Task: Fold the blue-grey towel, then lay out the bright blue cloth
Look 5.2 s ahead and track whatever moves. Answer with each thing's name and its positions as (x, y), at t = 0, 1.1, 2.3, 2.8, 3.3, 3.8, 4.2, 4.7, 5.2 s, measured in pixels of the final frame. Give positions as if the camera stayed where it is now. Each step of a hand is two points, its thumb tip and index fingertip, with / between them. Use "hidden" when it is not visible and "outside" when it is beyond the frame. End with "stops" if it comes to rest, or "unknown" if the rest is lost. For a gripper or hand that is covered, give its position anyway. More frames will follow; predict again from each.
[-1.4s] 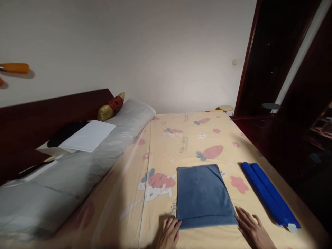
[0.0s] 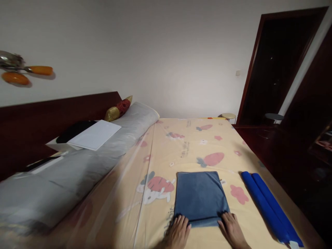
blue-grey towel: (200, 199) (201, 198) (200, 192) (200, 192) (200, 194) (200, 193) (199, 201) stops
left hand: (188, 227)/(188, 219) (196, 229)/(201, 216) (194, 213)/(199, 205) (190, 213)/(195, 203) (180, 211)/(184, 201) (183, 215)/(187, 208) (181, 213)/(184, 213) (189, 223)/(195, 212) (195, 221)/(199, 210)
right hand: (219, 221)/(220, 220) (207, 226)/(203, 216) (205, 213)/(200, 209) (204, 216)/(201, 204) (222, 211)/(220, 200) (218, 210)/(214, 205) (220, 212)/(216, 208) (211, 222)/(205, 211) (203, 222)/(199, 211)

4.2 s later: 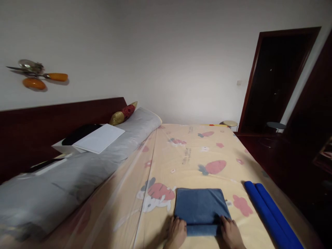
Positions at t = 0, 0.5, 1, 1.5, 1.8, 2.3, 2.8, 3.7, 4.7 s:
blue-grey towel: (201, 211) (201, 211) (202, 210) (202, 211) (202, 211) (201, 204) stops
left hand: (182, 224)/(184, 223) (190, 234)/(197, 223) (197, 232)/(201, 220) (175, 228)/(182, 220) (173, 237)/(183, 224) (192, 220)/(198, 209) (180, 220)/(186, 209) (193, 220)/(196, 210) (196, 216)/(198, 206)
right hand: (223, 224)/(219, 219) (213, 234)/(207, 222) (205, 234)/(201, 222) (227, 232)/(222, 220) (225, 237)/(221, 225) (206, 222)/(203, 210) (216, 222)/(216, 211) (218, 214)/(215, 208) (206, 219)/(203, 209)

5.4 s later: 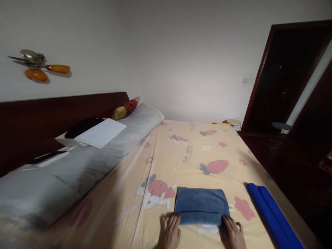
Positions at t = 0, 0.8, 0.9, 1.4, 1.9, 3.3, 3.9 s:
blue-grey towel: (202, 205) (201, 209) (201, 210) (202, 208) (202, 212) stops
left hand: (173, 229)/(180, 217) (194, 224)/(198, 213) (193, 224)/(197, 213) (196, 224)/(200, 212) (179, 224)/(184, 210) (174, 222)/(181, 206) (179, 215)/(184, 206)
right hand: (224, 229)/(221, 218) (203, 224)/(198, 214) (205, 223)/(202, 213) (204, 225)/(202, 212) (224, 229)/(222, 214) (221, 225)/(218, 209) (224, 217)/(218, 210)

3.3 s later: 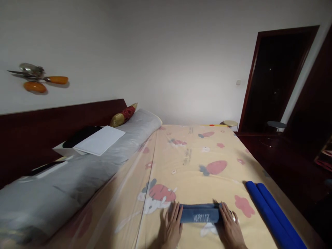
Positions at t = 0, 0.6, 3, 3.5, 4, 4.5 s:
blue-grey towel: (200, 214) (201, 214) (217, 233) (266, 217) (272, 198) (277, 208)
left hand: (176, 224)/(182, 207) (181, 217)/(186, 208) outside/(207, 240) outside/(210, 243) outside/(209, 243) outside/(209, 243)
right hand: (222, 224)/(219, 208) (224, 216)/(219, 209) (216, 228)/(218, 219) (269, 192)/(269, 186) (302, 230)/(294, 218) outside/(295, 237)

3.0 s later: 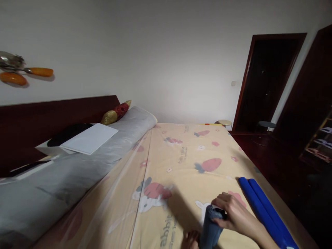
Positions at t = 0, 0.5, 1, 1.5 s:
blue-grey towel: (212, 227) (258, 209) (263, 192) (267, 202)
left hand: (203, 246)/(202, 235) (204, 248)/(205, 237) (200, 248)/(204, 237) outside/(204, 238)
right hand: (212, 221)/(214, 213) (260, 186)/(261, 180) (289, 220)/(282, 210) (288, 241)/(282, 227)

